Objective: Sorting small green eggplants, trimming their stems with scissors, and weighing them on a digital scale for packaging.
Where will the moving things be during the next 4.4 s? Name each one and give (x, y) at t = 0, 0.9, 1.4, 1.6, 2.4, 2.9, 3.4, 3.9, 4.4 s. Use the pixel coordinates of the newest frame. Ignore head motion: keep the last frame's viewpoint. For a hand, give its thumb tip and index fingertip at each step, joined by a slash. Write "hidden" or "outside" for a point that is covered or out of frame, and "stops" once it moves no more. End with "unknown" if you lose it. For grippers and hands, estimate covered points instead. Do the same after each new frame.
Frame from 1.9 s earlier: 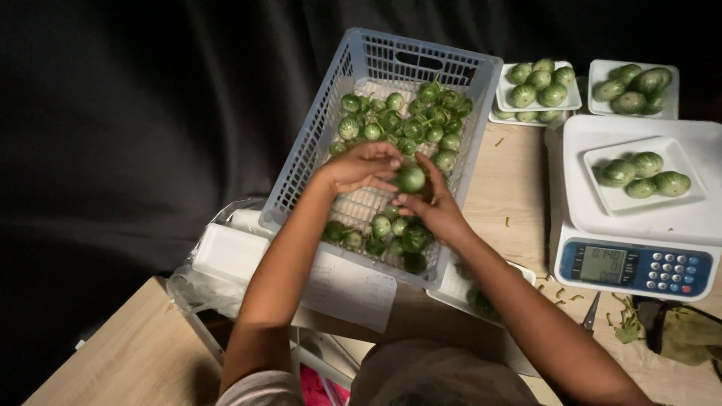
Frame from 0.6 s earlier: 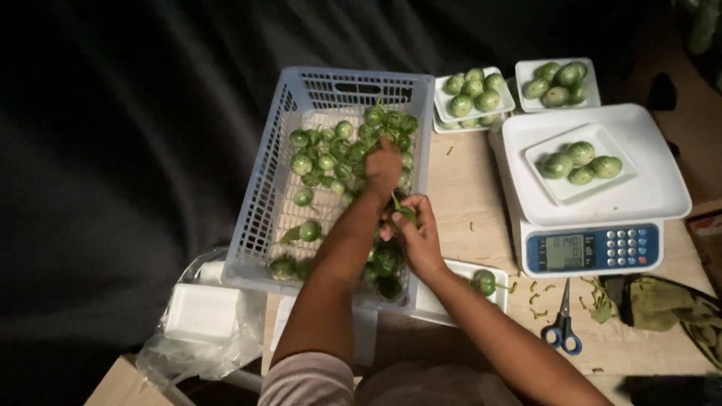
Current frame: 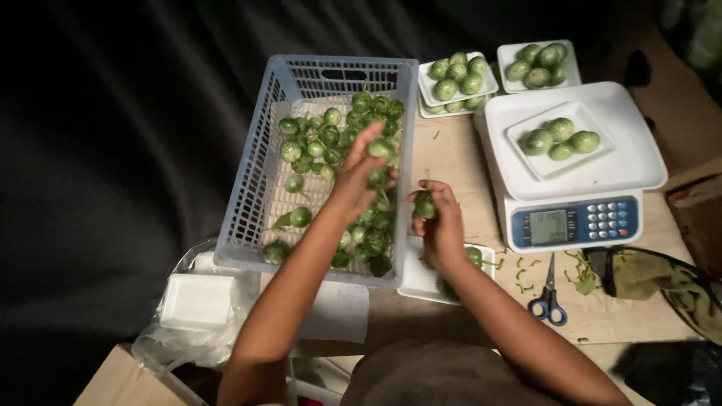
blue-handled scissors: (548, 294) (540, 297) (553, 301) (559, 317) (586, 327) (586, 329) (565, 321) (564, 318) (559, 317)
small green eggplant: (425, 204) (478, 286) (488, 295) hidden hidden hidden hidden hidden hidden
pale striped green eggplant: (381, 150) (488, 254) (501, 264) (507, 263) (539, 288) (543, 305) (532, 250) (536, 211) (540, 170)
small green eggplant: (379, 178) (450, 238) (487, 269) (491, 263) (530, 282) (537, 296) (524, 246) (532, 219) (540, 190)
left hand: (383, 162)/(380, 129) (497, 254)/(494, 254) (517, 274)/(501, 260) (525, 278)/(505, 257) (547, 307)/(551, 281) (546, 320)/(552, 296) (542, 269)/(538, 245) (534, 178)/(533, 154) (560, 197)/(544, 173)
right hand: (435, 195)/(425, 185) (525, 309)/(537, 307) (544, 325)/(549, 313) (559, 335)/(551, 317) (569, 329)/(560, 339) (567, 327)/(562, 335) (549, 328)/(548, 333) (546, 328)/(545, 331) (543, 328)/(542, 331)

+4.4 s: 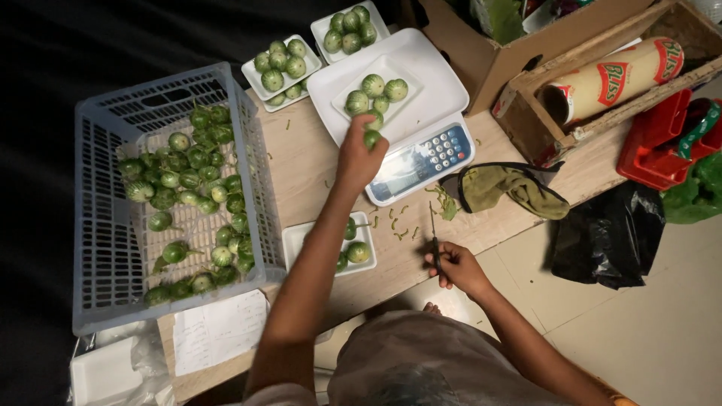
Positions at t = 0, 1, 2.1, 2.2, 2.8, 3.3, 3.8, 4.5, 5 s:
blue-handled scissors: (434, 242) (435, 245) (439, 241) (438, 241) (440, 248) (444, 219) (456, 203) (434, 231) (435, 231)
small green eggplant: hidden hidden hidden hidden (403, 235) (417, 225) (419, 208) stops
small green eggplant: (371, 139) (415, 214) (417, 216) (416, 217) (408, 215) (390, 209) (401, 226) (396, 209) (395, 210)
left hand: (387, 139)/(370, 122) (421, 223)/(411, 203) (422, 226)/(416, 204) (423, 228)/(418, 206) (409, 210)/(404, 203) (409, 198)/(394, 197) (418, 214)/(415, 197) stops
right hand: (428, 258)/(431, 260) (429, 250)/(428, 263) (431, 243)/(429, 260) (431, 245)/(430, 260) (425, 252)/(430, 256) (422, 240)/(431, 228) (436, 221)/(440, 212) (422, 233)/(425, 247) (424, 233)/(424, 248)

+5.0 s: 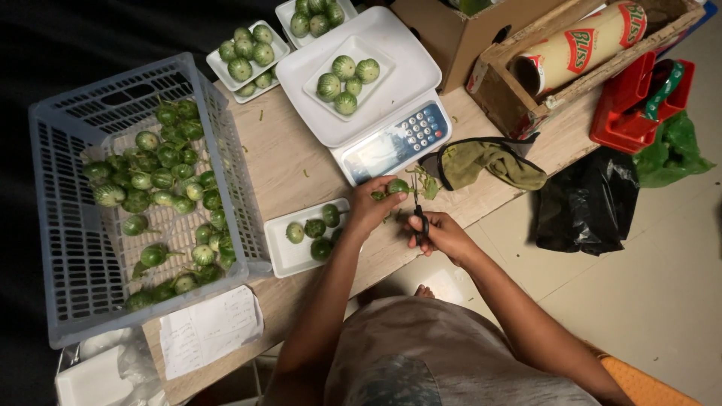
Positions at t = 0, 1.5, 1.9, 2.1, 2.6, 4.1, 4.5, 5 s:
small green eggplant: (397, 188) (387, 176) (410, 111) (406, 109) (376, 87) (419, 95) (430, 109) (428, 103)
small green eggplant: (378, 195) hidden hidden hidden hidden (362, 88) (338, 75) hidden
left hand: (404, 194)/(393, 178) (383, 179)/(377, 172) (359, 84)/(358, 84) (357, 80)/(352, 83) (338, 80)/(328, 79) (347, 71)/(346, 83) (344, 82)/(331, 62) (348, 85)/(353, 66)
right hand: (408, 215)/(409, 230) (385, 189)/(387, 171) (409, 123)/(414, 99) (408, 125)/(414, 97) (377, 100)/(377, 75) (426, 90)/(425, 88) (427, 108)/(427, 97) (424, 104)/(424, 95)

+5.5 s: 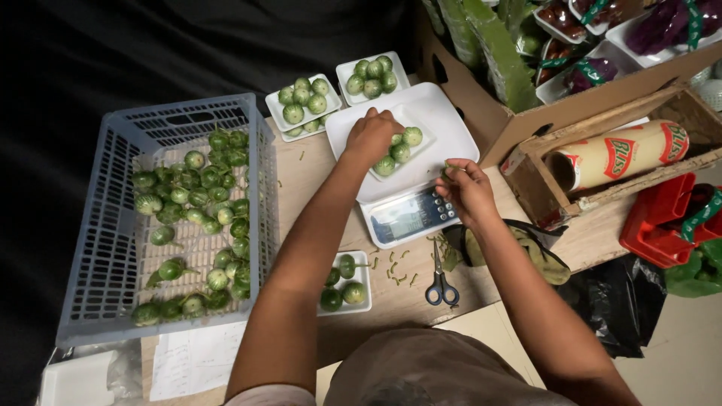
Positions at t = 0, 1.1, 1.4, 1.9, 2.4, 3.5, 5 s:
small green eggplant: (452, 171) (444, 145) (438, 143) (430, 138) (432, 140) (436, 130) hidden
left hand: (390, 142)/(400, 134) (387, 130)/(394, 114) (403, 143)/(402, 123) (400, 142)/(405, 127) (391, 138)/(393, 125) (372, 128)/(364, 123) (368, 149)/(359, 135)
right hand: (448, 170)/(448, 162) (430, 139)/(429, 141) (416, 153)/(408, 126) (423, 149)/(421, 128) (422, 150)/(419, 128) (429, 134)/(423, 114) (415, 108)/(419, 117)

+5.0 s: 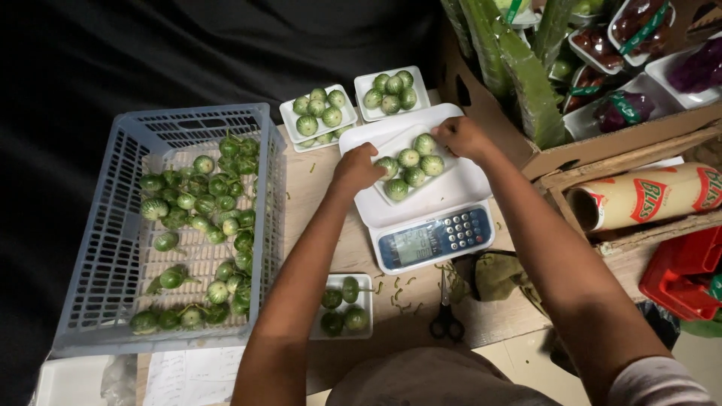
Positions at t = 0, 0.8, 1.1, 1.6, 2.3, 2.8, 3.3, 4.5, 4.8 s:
white foam tray: (333, 307) (333, 307) (333, 307) (333, 307) (333, 307) (333, 307) (330, 301) (193, 244) (191, 224)
small green eggplant: hidden (486, 228) (481, 245) (445, 277) (272, 238) (261, 263) hidden hidden hidden
small dark green eggplant: (332, 298) (332, 298) (332, 298) (332, 298) (332, 298) (332, 298) hidden (169, 233) hidden
long-stemmed green eggplant: (350, 290) (350, 290) (350, 290) (350, 290) (350, 290) (350, 290) (351, 286) (196, 225) hidden
yellowish green eggplant: (355, 319) (355, 319) (355, 319) (355, 319) (355, 319) (355, 319) (360, 314) (200, 257) hidden
left hand: (384, 171)/(375, 155) (356, 215)/(352, 204) (369, 232)/(365, 218) (411, 286)/(410, 265) (287, 243)/(276, 222) (257, 272)/(260, 248) (356, 300)/(340, 283) (188, 216)/(169, 208) (198, 210)/(197, 213)
right hand: (436, 129)/(438, 138) (484, 236)/(484, 217) (477, 247)/(480, 235) (447, 269)/(447, 266) (419, 284)/(419, 285) (394, 302)/(392, 293) (381, 299)/(384, 294) (220, 244)/(220, 225) (214, 234)/(202, 218)

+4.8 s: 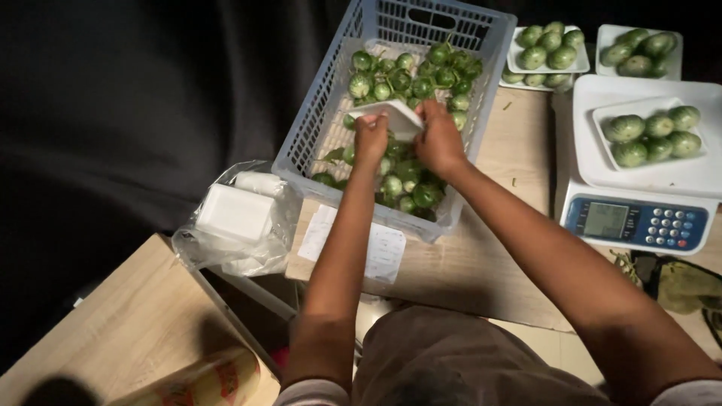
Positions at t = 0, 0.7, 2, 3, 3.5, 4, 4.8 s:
blue-handled scissors: hidden hidden hidden (647, 334) (652, 304) (631, 275) (402, 159)
white foam tray: (387, 116) (370, 126) (253, 196) stops
left hand: (382, 108)/(375, 112) (309, 153)/(291, 135) (249, 178)/(232, 164) (509, 120)/(508, 99) (523, 187)/(533, 184) (476, 138)/(471, 130) (450, 242)/(457, 232)
right hand: (422, 131)/(420, 110) (398, 165)/(395, 164) (583, 266)/(588, 257) (637, 338)/(637, 345) (635, 309)/(640, 312) (617, 272)/(608, 260) (403, 143)/(401, 128)

